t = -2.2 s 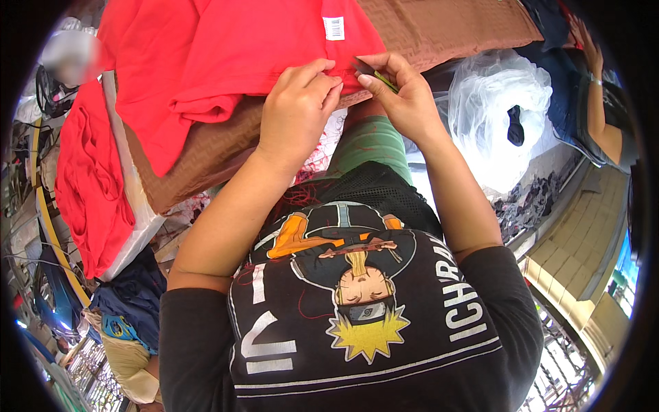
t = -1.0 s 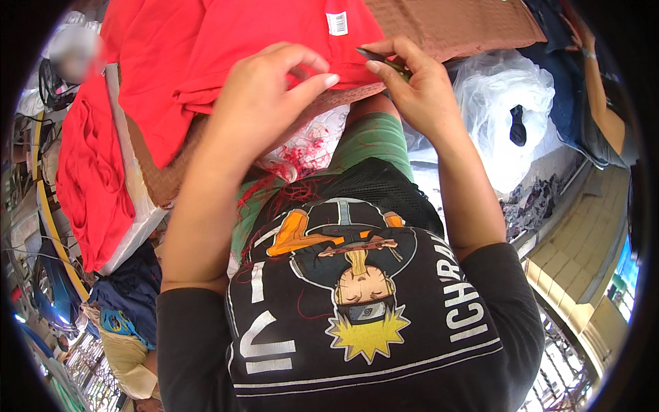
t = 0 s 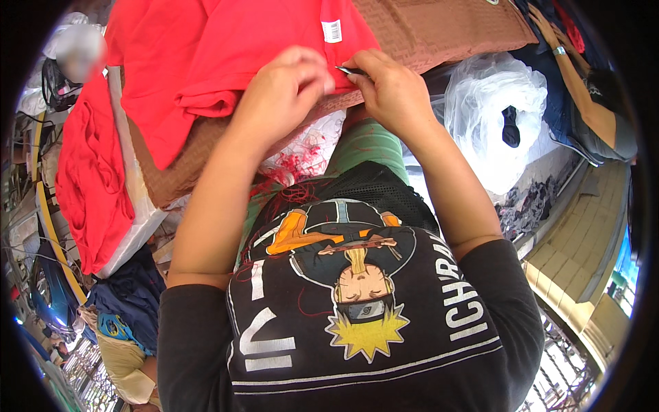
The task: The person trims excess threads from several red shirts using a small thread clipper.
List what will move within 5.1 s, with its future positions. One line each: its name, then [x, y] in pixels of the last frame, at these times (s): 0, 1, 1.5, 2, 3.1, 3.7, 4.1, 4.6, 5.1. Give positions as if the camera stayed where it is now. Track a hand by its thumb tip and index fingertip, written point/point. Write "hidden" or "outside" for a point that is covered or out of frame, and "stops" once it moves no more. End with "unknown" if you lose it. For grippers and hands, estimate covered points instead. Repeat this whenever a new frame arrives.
red T-shirt: [235, 54] [234, 56] [275, 72] [255, 27] [231, 48] [231, 51] stops
small thread clipper: [355, 72] [351, 71] [368, 82] [396, 55] [387, 52] [359, 70] stops
left hand: [329, 87]/[320, 82] [314, 58]/[309, 58] [268, 56]/[280, 65] [270, 51]/[270, 43] [323, 55]/[318, 55] stops
right hand: [354, 78]/[355, 64] [342, 77]/[341, 64] [365, 84]/[363, 64] [373, 50]/[376, 46] [369, 53]/[377, 43] [358, 73]/[355, 63] stops

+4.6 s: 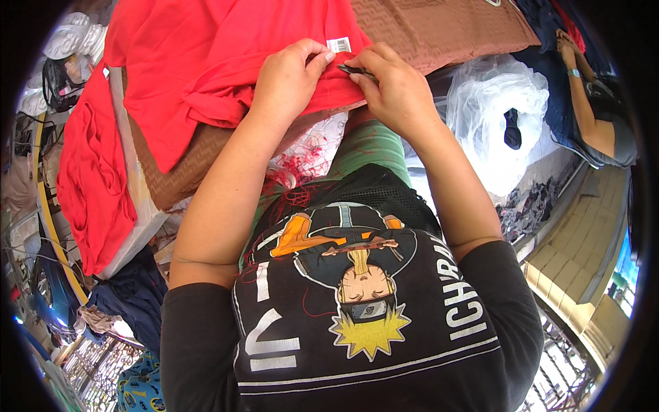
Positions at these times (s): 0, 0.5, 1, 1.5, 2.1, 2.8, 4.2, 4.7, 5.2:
red T-shirt: [232, 57] [231, 57] [232, 57] [244, 9] [237, 52] [250, 52] [261, 52] [258, 54] [262, 49]
small thread clipper: [358, 71] [359, 71] [362, 71] [391, 48] [382, 65] [341, 31] [299, 63] [310, 67] [296, 77]
right hand: [355, 76]/[353, 67] [357, 76]/[355, 68] [358, 75]/[356, 66] [380, 52]/[376, 34] [372, 67]/[372, 54] [313, 42]/[317, 20] [280, 78]/[291, 66] [292, 73]/[302, 63] [283, 84]/[280, 67]

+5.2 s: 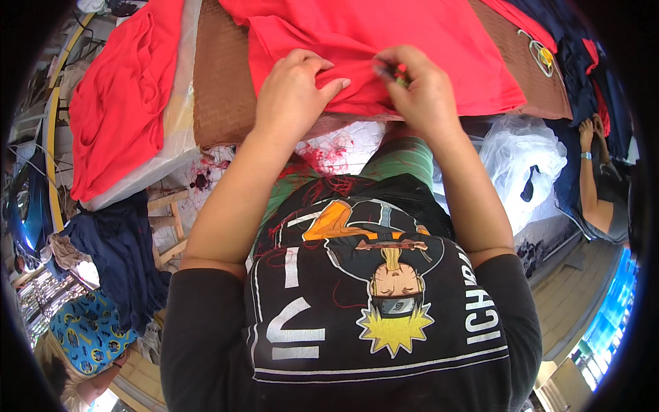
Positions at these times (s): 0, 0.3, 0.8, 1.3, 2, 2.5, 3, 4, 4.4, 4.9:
red T-shirt: [371, 36] [373, 38] [375, 37] [377, 37] [387, 42] [358, 48] [374, 39] [357, 42] [364, 28] [366, 30]
small thread clipper: [393, 73] [383, 87] [355, 80] [357, 83] [335, 88] [410, 56] [414, 92] [426, 33] [347, 63] [319, 69]
left hand: [331, 72]/[321, 64] [283, 88]/[294, 90] [313, 103]/[303, 84] [309, 94]/[306, 90] [301, 85]/[302, 85] [136, 79]/[163, 46] [259, 55]/[262, 45] [256, 64]/[253, 49] [291, 80]/[291, 62] [285, 70]/[281, 64]
right hand: [380, 74]/[383, 58] [376, 90]/[374, 75] [346, 86]/[343, 75] [346, 88]/[342, 79] [338, 97]/[335, 84] [396, 63]/[399, 43] [403, 87]/[403, 73] [408, 33]/[410, 23] [340, 69]/[335, 54] [311, 74]/[312, 65]

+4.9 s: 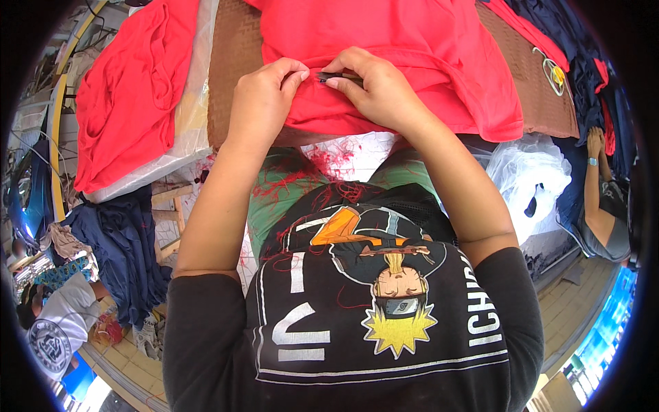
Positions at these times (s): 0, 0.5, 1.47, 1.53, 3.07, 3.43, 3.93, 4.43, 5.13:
red T-shirt: [386, 39] [387, 46] [389, 46] [389, 46] outside [260, 7] outside hidden [345, 43]
small thread clipper: [339, 77] [341, 83] [342, 86] [343, 86] [518, 39] [426, 3] hidden hidden [466, 127]
left hand: [304, 75]/[301, 69] [311, 107]/[308, 94] [313, 104]/[305, 96] [308, 98]/[300, 94] [85, 51]/[85, 54] [253, 86]/[237, 66] unknown
right hand: [331, 81]/[331, 72] [335, 87]/[338, 77] [338, 92]/[337, 80] [338, 91]/[338, 79] [501, 23]/[498, 19] outside unknown

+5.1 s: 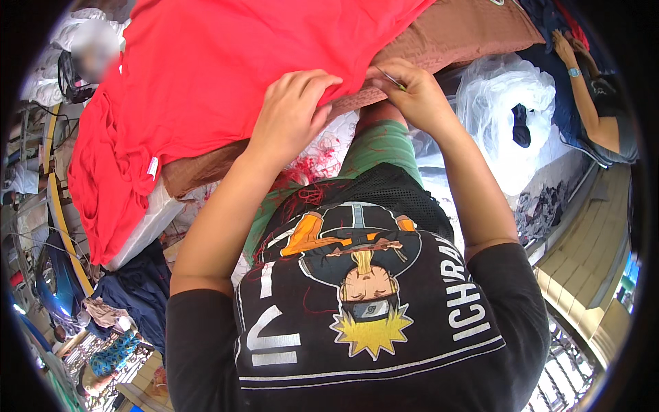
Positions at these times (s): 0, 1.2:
small thread clipper: [392, 80] [378, 39]
left hand: [322, 96]/[330, 74] [338, 65]/[328, 33]
right hand: [377, 78]/[368, 69] [349, 44]/[349, 49]

